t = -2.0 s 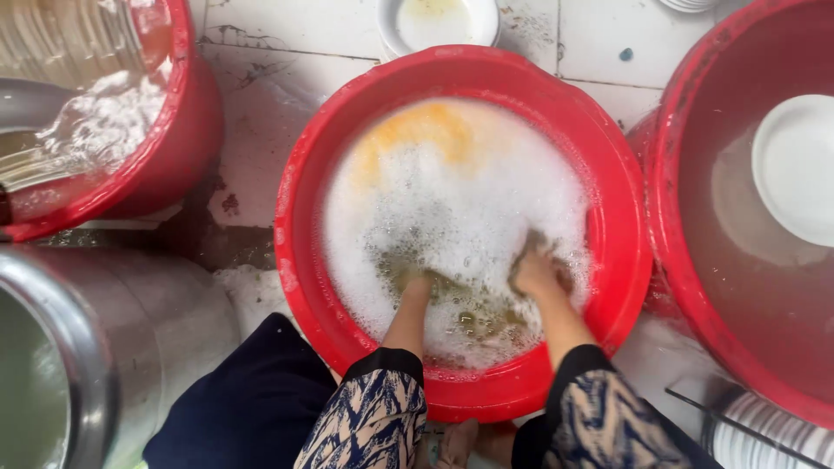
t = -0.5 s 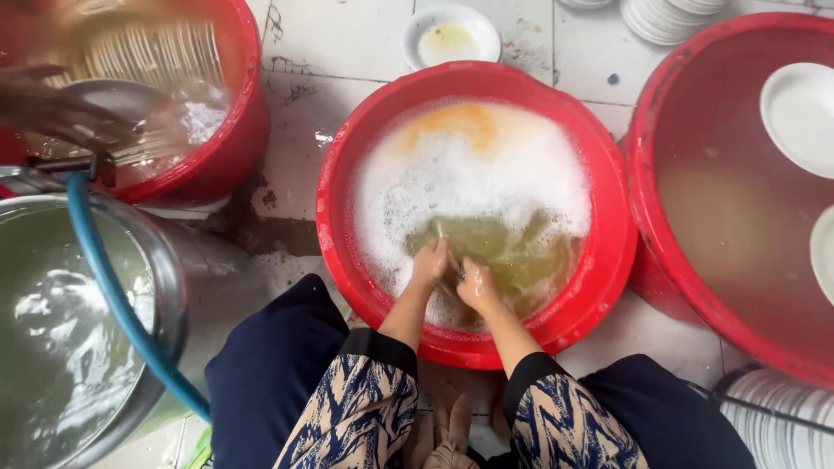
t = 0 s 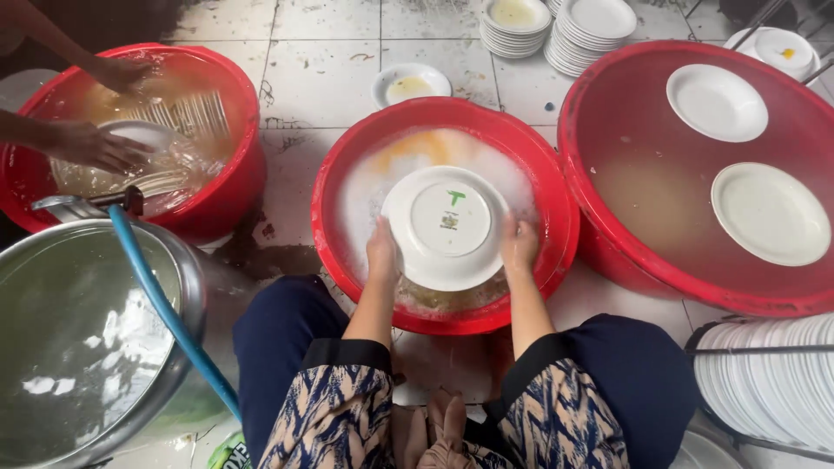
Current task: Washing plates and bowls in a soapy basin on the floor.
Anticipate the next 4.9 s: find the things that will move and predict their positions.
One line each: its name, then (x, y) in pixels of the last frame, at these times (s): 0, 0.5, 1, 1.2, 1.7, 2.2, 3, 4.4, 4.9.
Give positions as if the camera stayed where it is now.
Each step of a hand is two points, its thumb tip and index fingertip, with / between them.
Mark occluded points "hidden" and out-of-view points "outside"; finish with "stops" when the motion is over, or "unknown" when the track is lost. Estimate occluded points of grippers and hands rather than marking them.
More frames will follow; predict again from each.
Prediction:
green patterned scrubbing sponge: hidden hidden hidden hidden (558, 230) (577, 221) hidden (461, 224) (529, 208)
white deep plate with green mark underneath: (446, 228) (425, 220) (453, 249) (448, 231) (566, 179) (586, 139) stops
white deep plate with logo underneath: hidden hidden hidden hidden hidden hidden (415, 258) (466, 233) (469, 220)
left hand: (378, 216)/(395, 217) (375, 212)/(389, 217) (412, 228)/(422, 236) (414, 218)/(427, 227) (439, 236)/(428, 216) (419, 273)/(408, 273) (406, 260)/(405, 263) (430, 221)/(429, 228) (416, 216)/(413, 219)
right hand: (506, 215)/(505, 218) (466, 226)/(465, 215) (424, 210)/(416, 197) (481, 216)/(483, 212) (580, 216)/(576, 198) (589, 211)/(597, 204) (420, 252)/(424, 230) (445, 252)/(452, 225) (499, 201)/(501, 188)

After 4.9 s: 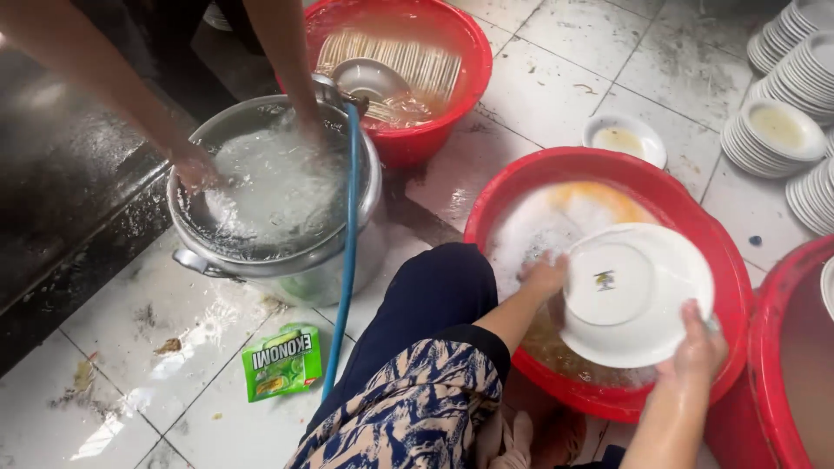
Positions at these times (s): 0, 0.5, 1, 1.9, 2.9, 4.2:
green patterned scrubbing sponge: (710, 326) (659, 295) (660, 319) (737, 421) (542, 320) (533, 319)
white deep plate with logo underneath: (636, 294) (608, 290) (621, 278) (830, 420) outside outside
left hand: (567, 254)/(555, 254) (606, 255)/(606, 261) (607, 243)/(607, 256) (592, 283)/(613, 271) (535, 331)/(528, 303) (525, 331)/(527, 325)
right hand: (683, 299)/(687, 287) (646, 302)/(656, 289) (656, 308)/(660, 299) (776, 429)/(778, 417) (541, 332)/(548, 317) (532, 325)/(535, 314)

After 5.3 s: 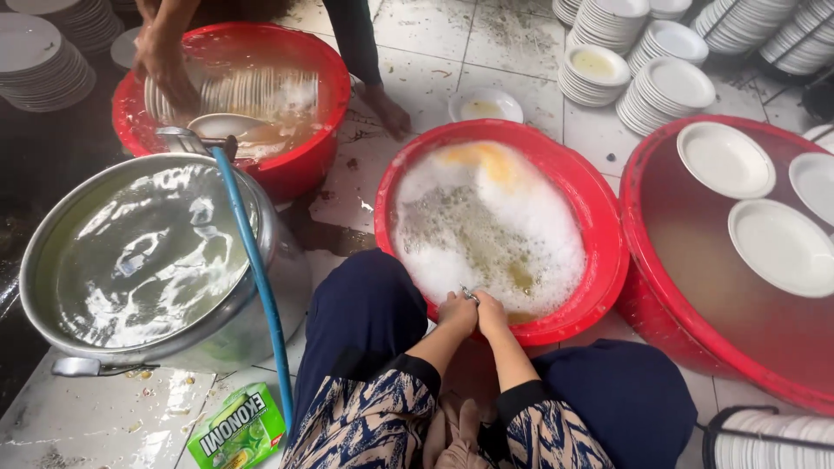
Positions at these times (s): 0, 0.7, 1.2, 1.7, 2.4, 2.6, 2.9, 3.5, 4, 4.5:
green patterned scrubbing sponge: (469, 296) (475, 293) (472, 300) (518, 288) (539, 285) (538, 280) (531, 264) hidden hidden (543, 228)
white bowl with yellow and green logo: hidden hidden hidden hidden hidden hidden (469, 322) (463, 275) (472, 279) (489, 244)
left hand: (473, 305)/(473, 304) (470, 305)/(470, 303) (466, 300)/(462, 295) (441, 274)/(435, 282) (450, 259)/(444, 275) (442, 275)/(437, 294) (438, 306)/(430, 311) (429, 278)/(415, 264) (436, 286)/(427, 286) (440, 242)/(449, 254)
right hand: (476, 299)/(472, 293) (474, 299)/(483, 296) (470, 310)/(472, 292) (515, 291)/(531, 285) (537, 284)/(549, 279) (538, 281)/(550, 274) (522, 266)/(535, 250) (460, 326)/(453, 322) (449, 294)/(447, 263) (522, 223)/(528, 224)

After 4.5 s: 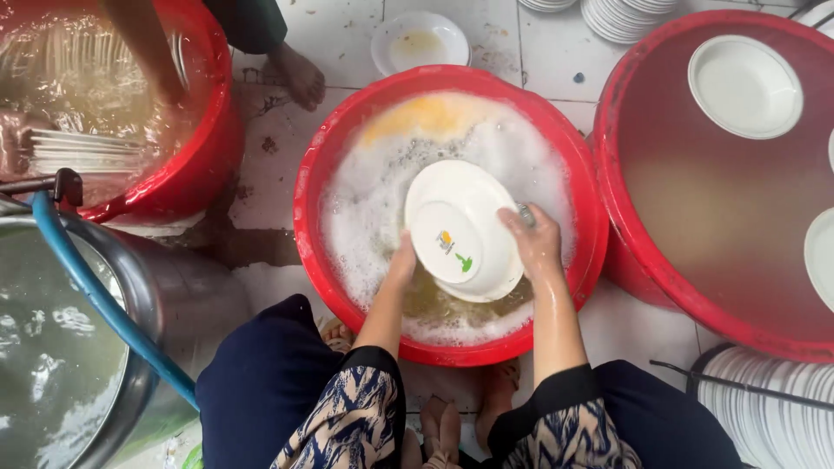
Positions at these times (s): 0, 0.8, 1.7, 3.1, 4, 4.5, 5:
green patterned scrubbing sponge: (525, 216) hidden (517, 211) hidden (597, 259) (546, 229) hidden
white bowl with yellow and green logo: (463, 231) (460, 244) (467, 238) (472, 203) (642, 210) (795, 190) (795, 190)
bluish-white bowl: hidden hidden hidden (498, 262) (498, 262) (458, 240) (476, 248)
left hand: (406, 229)/(419, 236) (439, 244)/(441, 243) (409, 243)/(413, 238) (391, 200)/(402, 196) (565, 254)/(572, 237) (410, 252)/(393, 223) (413, 252)/(404, 229)
right hand: (499, 215)/(506, 209) (468, 192)/(466, 203) (523, 192)/(507, 215) (494, 236)/(514, 218) (619, 239)/(610, 226) (545, 247)/(542, 222) (429, 229)/(441, 198)

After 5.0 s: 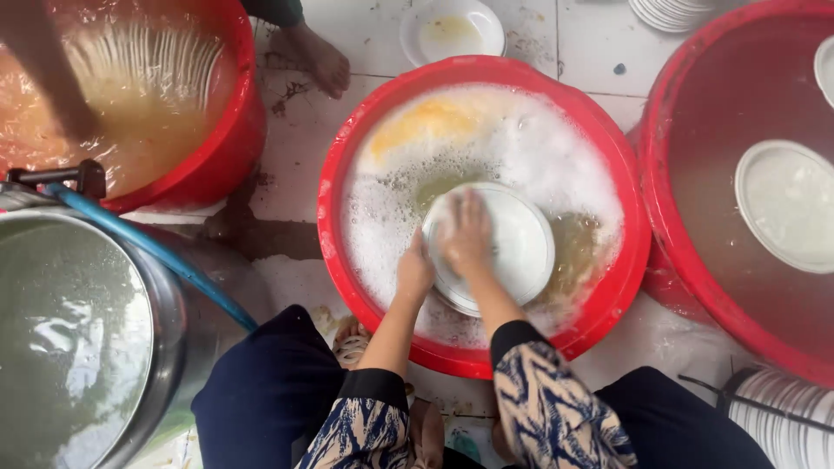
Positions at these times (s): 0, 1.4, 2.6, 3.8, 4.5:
bluish-white bowl: (493, 245) (490, 224) (488, 231) (516, 259) (742, 204)
white deep plate: hidden hidden (716, 418) (716, 418) (498, 241)
left hand: (427, 248)/(418, 224) (415, 205)/(426, 207) (409, 211)/(439, 209) (411, 212)/(437, 214) (422, 232)/(404, 214)
right hand: (444, 225)/(457, 192) (578, 205)/(579, 209) (489, 266)/(504, 238) (451, 250)/(450, 220) (723, 231)/(740, 223)

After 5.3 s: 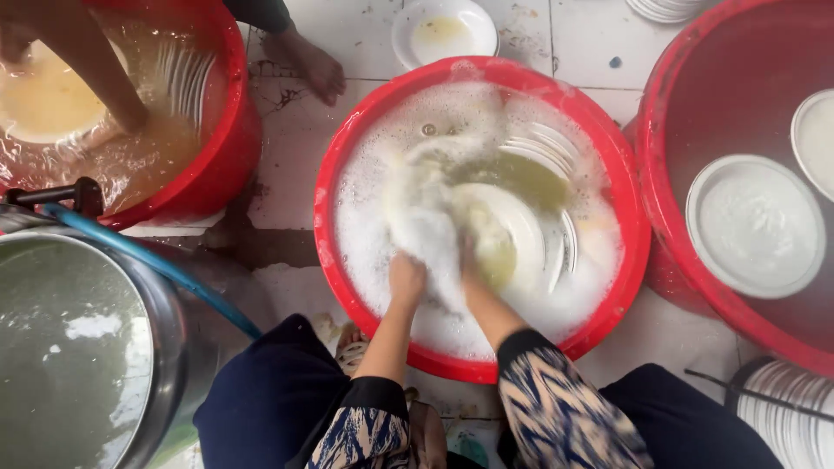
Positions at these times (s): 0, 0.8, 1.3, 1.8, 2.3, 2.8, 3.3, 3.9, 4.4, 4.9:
green patterned scrubbing sponge: hidden (435, 298) (588, 223) hidden hidden hidden (701, 269) hidden hidden (437, 281)
white deep plate: (485, 241) (473, 262) (497, 265) (506, 292) (500, 245) (592, 223) (713, 239) (802, 161) (802, 161) hidden
left hand: (418, 261)/(412, 255) (414, 245)/(410, 234) (406, 220)/(425, 225) (456, 237)/(463, 236) (436, 218)/(457, 224) (579, 271)/(579, 263) (469, 210)/(477, 194) (413, 262)/(408, 254) (412, 253)/(394, 230) (415, 229)/(413, 235)
right hand: (453, 272)/(447, 244) (442, 316)/(441, 281) (567, 219)/(568, 225) (486, 212)/(481, 188) (469, 262)/(479, 233) (602, 253)/(577, 240) (728, 263)/(717, 241) (479, 248)/(497, 215) (478, 279)/(487, 246) (439, 298)/(439, 257)

